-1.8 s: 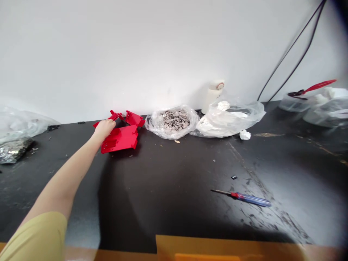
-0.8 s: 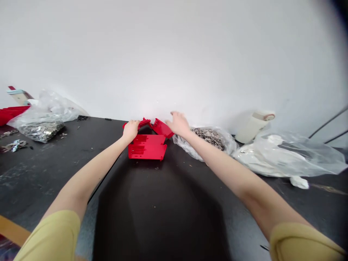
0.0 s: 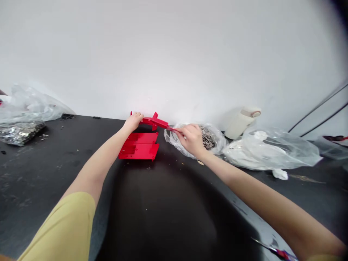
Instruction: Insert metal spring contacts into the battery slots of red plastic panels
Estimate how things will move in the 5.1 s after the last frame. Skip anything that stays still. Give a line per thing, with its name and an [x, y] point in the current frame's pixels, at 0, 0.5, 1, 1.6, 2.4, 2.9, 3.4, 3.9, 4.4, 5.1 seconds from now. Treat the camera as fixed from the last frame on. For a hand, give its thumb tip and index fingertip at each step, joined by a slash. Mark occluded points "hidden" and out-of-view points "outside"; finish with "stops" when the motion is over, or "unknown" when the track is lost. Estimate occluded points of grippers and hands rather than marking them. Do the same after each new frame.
red plastic panel: [164, 125] [159, 149] [168, 167] [173, 169] [145, 122] [144, 124] stops
stack of red plastic panels: [139, 146] [139, 146] [141, 146] [144, 134] [143, 135] [143, 135] [141, 135] stops
left hand: [143, 124]/[143, 119] [146, 123]/[144, 118] [141, 157]/[144, 139] [141, 141]/[145, 130] [139, 140]/[141, 132] [138, 140]/[142, 132] [147, 150]/[152, 141] [201, 172]/[202, 165] outside outside
right hand: [175, 132]/[174, 132] [172, 153]/[170, 153] [185, 171]/[182, 173] [192, 175]/[188, 176] [150, 127]/[145, 126] [147, 132]/[148, 129] [187, 161]/[182, 159] outside/[285, 229] outside outside

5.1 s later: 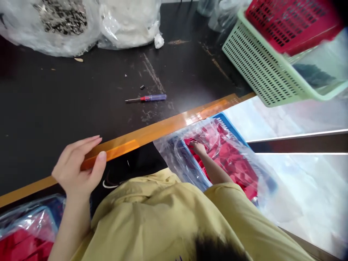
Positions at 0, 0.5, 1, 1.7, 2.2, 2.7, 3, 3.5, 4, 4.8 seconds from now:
red plastic panel with battery slots: hidden [197, 145] [225, 141] [71, 132] [44, 122] [42, 111] [58, 112] [76, 125] [85, 129] [84, 139]
metal spring contact: hidden hidden hidden hidden hidden hidden hidden [55, 13] [74, 122] [69, 133]
left hand: [105, 151]/[103, 139] [103, 148]/[103, 139] [97, 148]/[97, 139] [6, 137]/[27, 125] [31, 157]/[36, 145] outside/[14, 118] [28, 120]/[44, 124] [64, 136]/[68, 149] [76, 136]/[83, 132] [69, 142]/[90, 137]
right hand: [188, 147]/[189, 144] [198, 143]/[200, 140] [242, 134]/[233, 119] [30, 62]/[57, 78] [64, 27]/[70, 25] [56, 36]/[61, 32] [47, 33]/[54, 31] outside [70, 129]/[76, 119] [70, 132]/[75, 134]

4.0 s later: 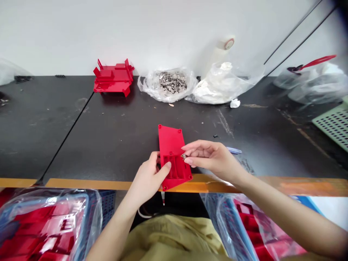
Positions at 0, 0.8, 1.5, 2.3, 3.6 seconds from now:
red plastic panel with battery slots: [173, 157] [177, 167] [177, 164] [165, 179] [165, 177]
metal spring contact: [184, 155] [177, 162] [182, 156] [173, 145] [163, 150]
left hand: [169, 161]/[168, 157] [170, 166]/[178, 166] [160, 153]/[159, 154] [163, 153]/[165, 149] [160, 152]/[162, 149]
right hand: [184, 161]/[181, 152] [179, 162]/[180, 163] [178, 162]/[185, 167] [178, 146]/[173, 145] [171, 150]/[167, 149]

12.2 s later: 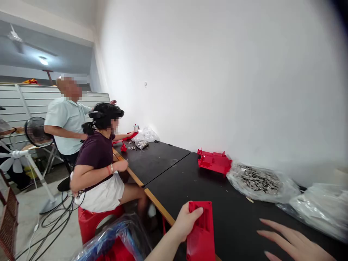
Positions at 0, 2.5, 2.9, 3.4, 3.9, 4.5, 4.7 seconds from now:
red plastic panel with battery slots: [201, 232] outside outside outside outside stops
left hand: [204, 207]/[201, 208] [256, 249]/[243, 254] [252, 248]/[243, 251] outside outside outside outside

